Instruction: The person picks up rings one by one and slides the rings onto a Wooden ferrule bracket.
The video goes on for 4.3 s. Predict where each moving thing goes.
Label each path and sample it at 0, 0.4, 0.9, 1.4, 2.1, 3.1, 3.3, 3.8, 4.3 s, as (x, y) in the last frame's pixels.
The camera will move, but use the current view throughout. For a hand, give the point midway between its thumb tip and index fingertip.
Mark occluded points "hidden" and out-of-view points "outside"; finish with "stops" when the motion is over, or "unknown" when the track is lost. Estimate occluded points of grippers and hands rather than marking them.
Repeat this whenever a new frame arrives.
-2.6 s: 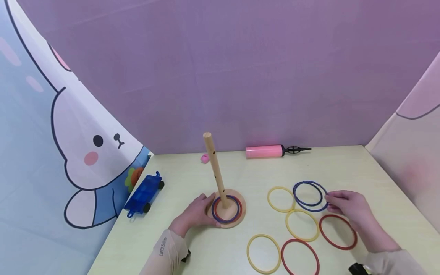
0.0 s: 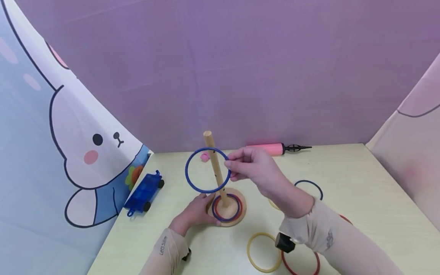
blue plastic ring: (208, 170) (206, 152) (211, 160) (219, 181) (224, 202) (227, 206) stops
right hand: (225, 163) (223, 147) (227, 156) (231, 178) (234, 198) (250, 196) (260, 193) (289, 190) (312, 187)

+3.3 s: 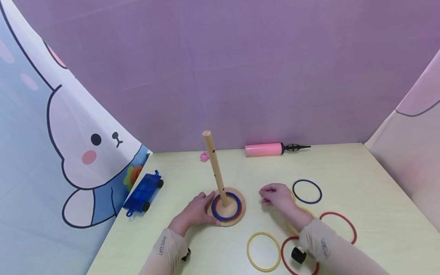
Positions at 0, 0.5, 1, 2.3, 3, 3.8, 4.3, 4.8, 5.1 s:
blue plastic ring: (307, 192) (307, 192) (307, 192) (309, 193) (304, 190) (281, 197) (260, 203) (242, 207) (228, 205)
right hand: (259, 193) (288, 189) (311, 186) (322, 195) (318, 188) (291, 193) (270, 197) (252, 199) (240, 198)

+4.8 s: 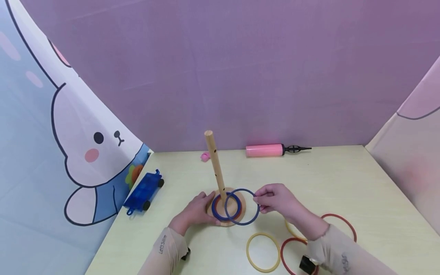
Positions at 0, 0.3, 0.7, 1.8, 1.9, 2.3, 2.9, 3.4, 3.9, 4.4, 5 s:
blue plastic ring: (242, 206) (229, 205) (219, 201) (212, 166) (212, 162) (211, 148) (216, 165) (220, 185) (224, 200) (226, 203) (224, 205)
right hand: (252, 199) (241, 197) (231, 193) (229, 159) (229, 155) (228, 143) (230, 161) (232, 182) (233, 196) (234, 200) (243, 198)

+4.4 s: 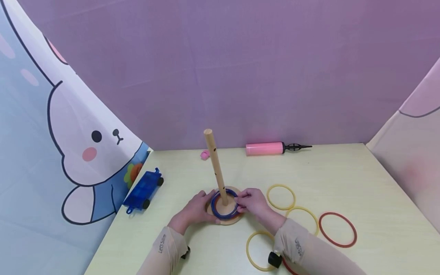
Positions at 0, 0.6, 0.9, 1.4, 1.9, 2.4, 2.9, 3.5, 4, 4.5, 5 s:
yellow plastic ring: (281, 197) (281, 197) (281, 197) (281, 197) (281, 197) (281, 196) (280, 198) (270, 199) (256, 201) (237, 201) (223, 195)
right hand: (234, 199) (243, 197) (255, 194) (280, 191) (296, 193) (294, 197) (293, 198) (280, 193) (265, 192) (249, 190) (236, 185)

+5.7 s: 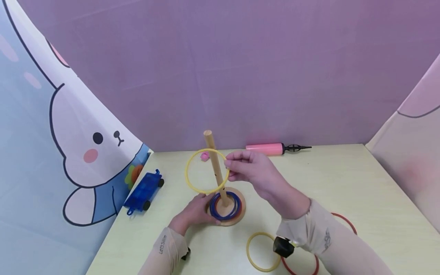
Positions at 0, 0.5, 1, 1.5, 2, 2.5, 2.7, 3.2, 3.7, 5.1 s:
yellow plastic ring: (208, 171) (208, 149) (214, 161) (220, 186) (225, 203) stops
right hand: (224, 163) (226, 144) (230, 156) (232, 181) (234, 197) (239, 202) (244, 206) (258, 219) (264, 225) (262, 234)

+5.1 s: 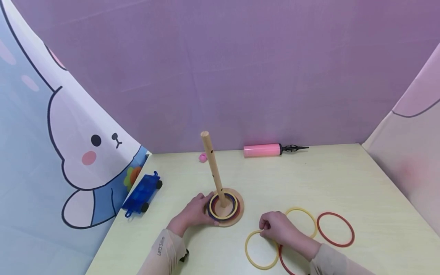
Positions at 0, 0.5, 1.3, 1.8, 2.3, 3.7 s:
yellow plastic ring: (262, 250) (254, 246) (235, 221) (225, 205) (214, 187) (210, 151)
right hand: (260, 234) (257, 232) (245, 211) (238, 195) (229, 179) (225, 147)

